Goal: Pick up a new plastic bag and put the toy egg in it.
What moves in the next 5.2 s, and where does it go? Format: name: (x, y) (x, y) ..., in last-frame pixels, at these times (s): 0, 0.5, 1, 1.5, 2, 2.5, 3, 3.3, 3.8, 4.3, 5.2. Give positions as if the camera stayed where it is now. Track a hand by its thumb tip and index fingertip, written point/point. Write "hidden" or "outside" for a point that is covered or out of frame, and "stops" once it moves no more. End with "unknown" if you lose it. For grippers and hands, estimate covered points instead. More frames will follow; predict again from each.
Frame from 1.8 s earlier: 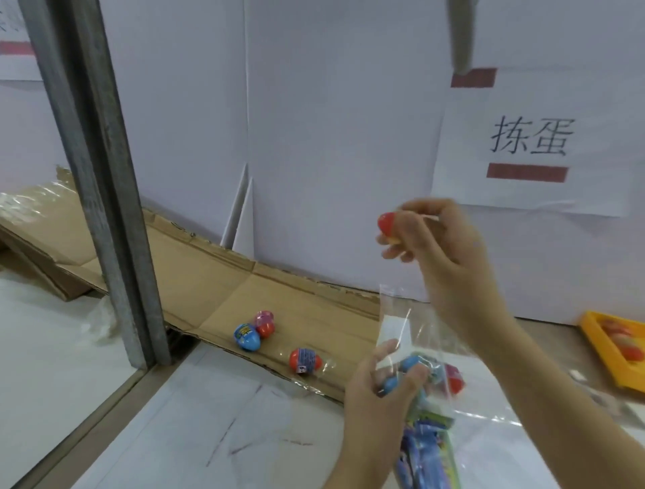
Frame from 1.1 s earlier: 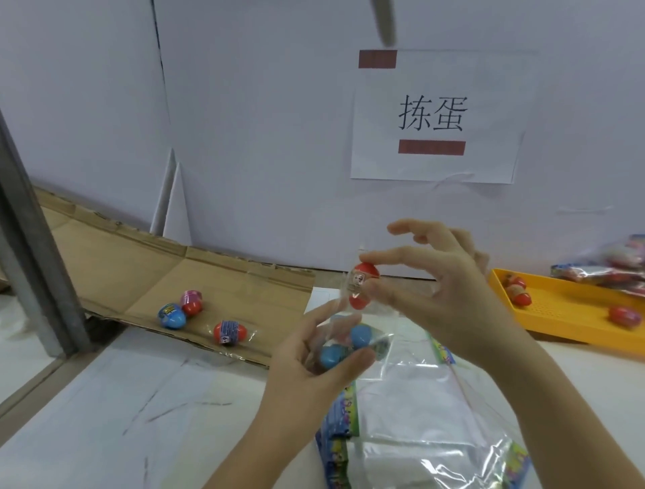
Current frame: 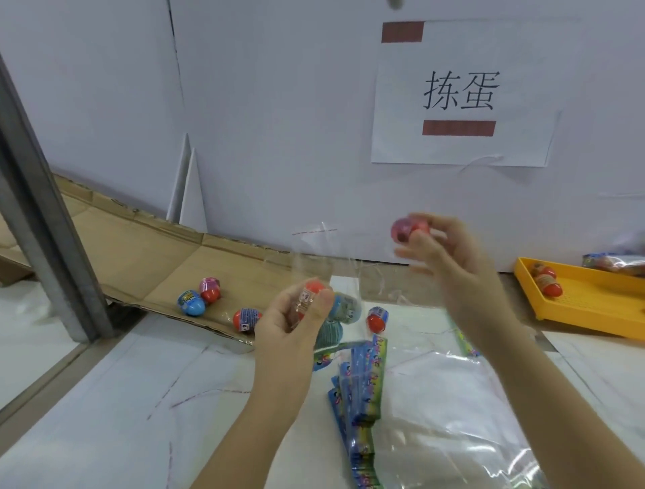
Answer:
clear plastic bag with colorful header: (324, 302) (366, 311) (367, 318) (347, 327) (377, 341) (387, 350) (389, 350) (373, 356) (391, 357) (394, 361) (354, 334)
red toy egg with brown label: (308, 299) (343, 315) (342, 310) (333, 330) (343, 338) (354, 348) (347, 347) (336, 344) (356, 351) (355, 354) (334, 327)
red toy egg with pink label: (409, 231) (382, 284) (374, 294) (355, 299) (389, 321) (403, 335) (405, 331) (388, 338) (406, 342) (410, 346) (360, 307)
thin clear adhesive backing strip: hidden hidden hidden hidden hidden hidden hidden hidden hidden (386, 284) (498, 283)
left hand: (330, 296)/(326, 279) (375, 320)/(367, 298) (366, 310)/(362, 280) (338, 298)/(330, 275) (371, 312)/(355, 262) (394, 337)/(381, 271) (389, 333)/(384, 276) (375, 330)/(375, 280) (386, 332)/(380, 278) (389, 329)/(389, 277) (329, 300)/(320, 262)
right hand: (407, 235)/(403, 220) (382, 259)/(373, 263) (377, 287)/(373, 255) (453, 289)/(431, 287) (370, 265)/(364, 264) (388, 255)/(390, 269) (411, 264)/(413, 266) (483, 240)/(481, 238) (383, 285)/(383, 275) (387, 284)/(379, 274) (512, 242)/(507, 245)

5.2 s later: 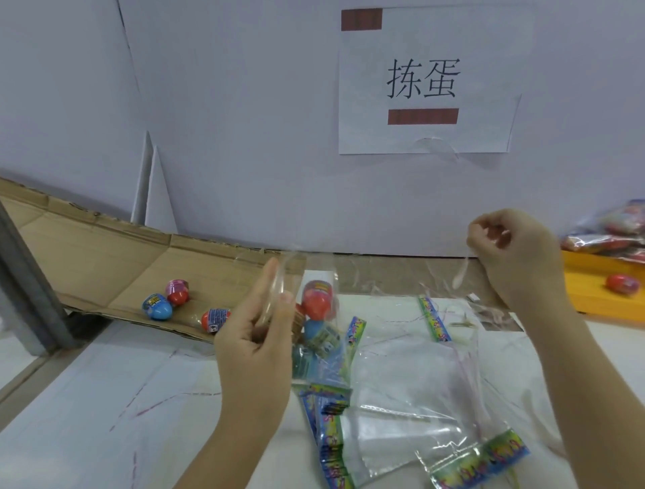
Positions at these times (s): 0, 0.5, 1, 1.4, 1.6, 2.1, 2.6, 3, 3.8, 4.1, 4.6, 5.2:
clear plastic bag with colorful header: (315, 328) (316, 325) (313, 324) (327, 333) (343, 334) (368, 371) (366, 364) (367, 370) (373, 366) (376, 364) (383, 374) (393, 386)
red toy egg with brown label: (295, 323) (297, 324) (303, 326) (307, 328) (321, 331) (353, 357) (342, 354) (350, 359) (358, 349) (357, 346) (362, 348) (368, 357)
red toy egg with pink label: (316, 300) (315, 296) (311, 291) (331, 300) (349, 301) (382, 330) (373, 323) (382, 332) (390, 328) (391, 326) (402, 328) (407, 333)
thin clear adhesive backing strip: (463, 268) (478, 270) (482, 327) hidden hidden hidden hidden hidden hidden hidden hidden hidden
left hand: (289, 296)/(279, 258) (294, 294)/(276, 263) (293, 293)/(278, 261) (293, 297)/(297, 271) (299, 297)/(318, 278) (329, 314)/(349, 306) (325, 309)/(336, 302) (333, 313)/(344, 305) (334, 312)/(339, 293) (339, 314)/(349, 296) (341, 318)/(350, 316) (350, 323)/(347, 341)
right hand: (473, 227)/(469, 231) (429, 282)/(404, 267) (454, 249)/(426, 262) (444, 261)/(441, 249) (375, 321)/(369, 277) (390, 320)/(372, 305) (401, 317)/(393, 312) (408, 313)/(393, 315) (419, 305)/(413, 299) (426, 308)/(418, 302) (434, 314)/(445, 305) (459, 324)/(457, 317)

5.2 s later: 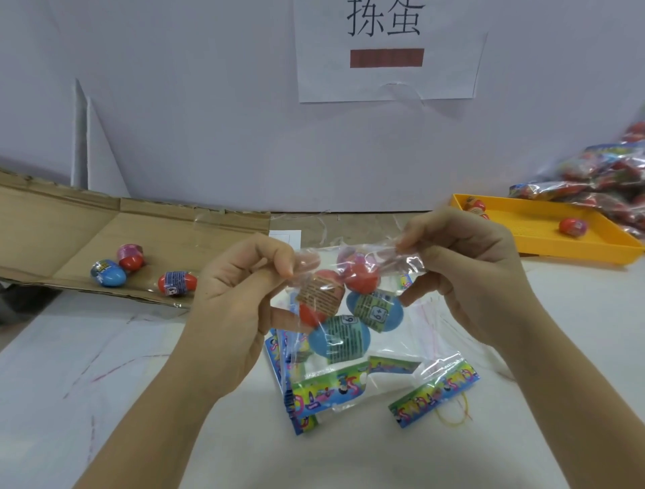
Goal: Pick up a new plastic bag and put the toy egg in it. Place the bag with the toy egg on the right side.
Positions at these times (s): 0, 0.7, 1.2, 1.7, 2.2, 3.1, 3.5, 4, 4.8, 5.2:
clear plastic bag with colorful header: (345, 323) (343, 319) (415, 299) hidden hidden hidden hidden hidden hidden hidden
red toy egg with brown label: (319, 297) (316, 294) (391, 275) hidden hidden hidden hidden hidden hidden hidden
red toy egg with pink label: (359, 270) (348, 272) (434, 264) hidden hidden hidden hidden hidden hidden hidden
clear plastic bag with colorful header: (410, 345) (410, 345) (410, 345) (410, 345) (410, 345) (387, 335) (369, 328) (357, 251) (200, 252) (201, 255)
red toy egg with blue label: hidden hidden (291, 260) (291, 260) (291, 260) (291, 260) (291, 260) hidden hidden (327, 198)
left hand: (303, 267)/(296, 281) (332, 306)/(291, 295) (319, 269)/(295, 243) (318, 320)/(317, 319) (320, 312)/(316, 277) (329, 318)/(330, 320) (331, 321)/(333, 316) (332, 270)/(314, 244) (269, 251)/(272, 239) (272, 249)/(260, 226)
right hand: (412, 259)/(407, 250) (419, 233)/(393, 203) (432, 276)/(420, 258) (601, 194)/outside (378, 311)/(363, 294) (416, 362)/(427, 344) (390, 353)/(371, 329) (434, 252)/(400, 246) unknown

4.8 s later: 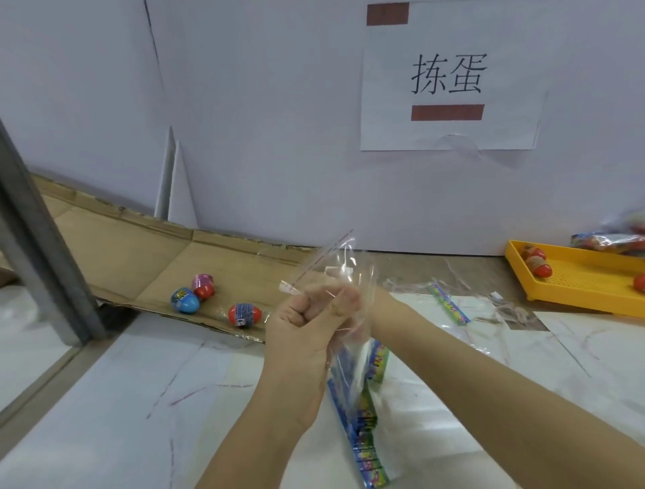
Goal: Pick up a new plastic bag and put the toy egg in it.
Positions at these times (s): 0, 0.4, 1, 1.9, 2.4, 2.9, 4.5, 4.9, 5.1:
clear plastic bag with colorful header: (343, 318) (336, 317) (386, 325) (367, 315) (359, 301) (349, 285) (346, 337) (345, 333) (345, 331)
red toy egg with blue label: hidden (386, 242) (370, 281) (332, 297) (326, 286) (320, 273) (344, 337) (350, 343) (354, 346)
red toy egg with blue label: (245, 315) (245, 315) (245, 315) (245, 315) (245, 315) (383, 237) (373, 331) stops
red toy egg with blue label: hidden hidden hidden hidden hidden hidden (163, 300) (189, 302) (196, 303)
blue toy egg: (184, 300) (184, 300) (184, 300) (184, 300) (184, 300) (184, 300) (184, 300) (211, 314) (223, 320)
left hand: (359, 303)/(357, 289) (361, 300)/(343, 274) (402, 328)/(347, 256) (374, 300)/(309, 235) unknown

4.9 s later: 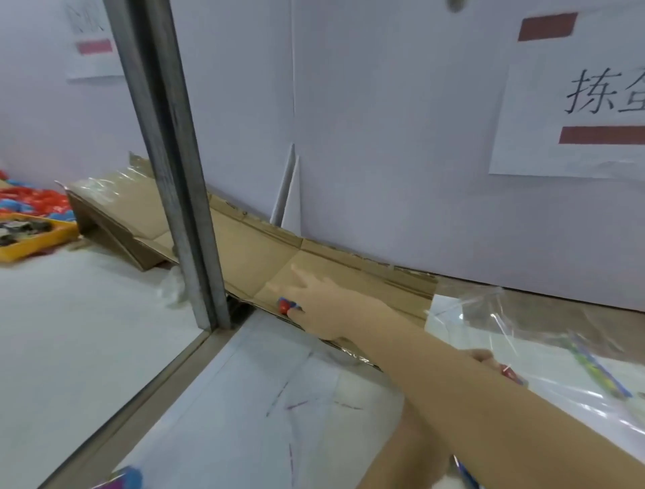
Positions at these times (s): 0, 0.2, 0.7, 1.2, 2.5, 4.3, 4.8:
clear plastic bag with colorful header: (498, 382) (498, 381) (499, 377) (541, 384) (552, 384) (466, 365) (462, 356)
red toy egg with blue label: (486, 394) (488, 397) (492, 405) (513, 404) (513, 404) (466, 390) (462, 383)
red toy egg with blue label: (537, 393) (536, 392) (535, 391) (583, 417) hidden (508, 378) (507, 374)
red toy egg with blue label: (310, 311) (309, 311) (609, 267) (611, 334) outside (459, 339) (469, 339)
blue toy egg: (331, 329) (334, 333) (386, 345) stops

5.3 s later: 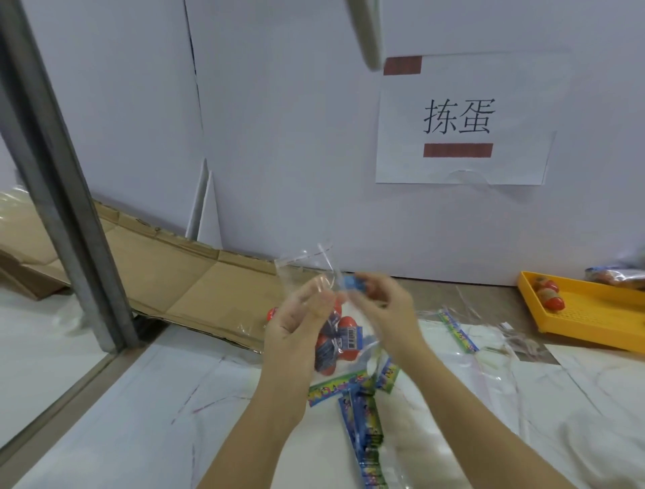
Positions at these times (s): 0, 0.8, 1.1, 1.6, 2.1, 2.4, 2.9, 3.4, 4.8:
clear plastic bag with colorful header: (324, 328) (370, 341) (376, 343) (372, 339) (373, 342) (363, 335) (356, 352) (372, 365) (343, 353)
red toy egg with blue label: (324, 352) hidden hidden hidden (355, 375) (348, 361) (343, 374) hidden (328, 373)
red toy egg with blue label: (349, 338) (376, 380) (378, 383) (376, 368) (384, 369) (375, 355) (371, 373) (377, 396) (356, 368)
red toy egg with blue label: (329, 318) (364, 346) (363, 351) (351, 343) (365, 330) (356, 326) (349, 336) (370, 356) (330, 338)
blue toy egg: (353, 284) (395, 303) (391, 332) (385, 314) (399, 336) (386, 326) (384, 341) (394, 368) (363, 334)
left hand: (335, 293)/(339, 280) (408, 355)/(378, 313) (408, 362)/(381, 313) (388, 332)/(378, 300) (382, 337)/(376, 303) (357, 317)/(359, 297) (327, 306)/(334, 287) (352, 312)/(356, 282) (304, 306)/(309, 283)
right hand: (351, 291)/(351, 285) (389, 303)/(368, 283) (388, 308)/(367, 311) (355, 332)/(355, 316) (371, 297)/(379, 284) (365, 304)/(366, 299) (362, 299)/(381, 267) (366, 286)/(366, 286) (497, 341)/(493, 350)

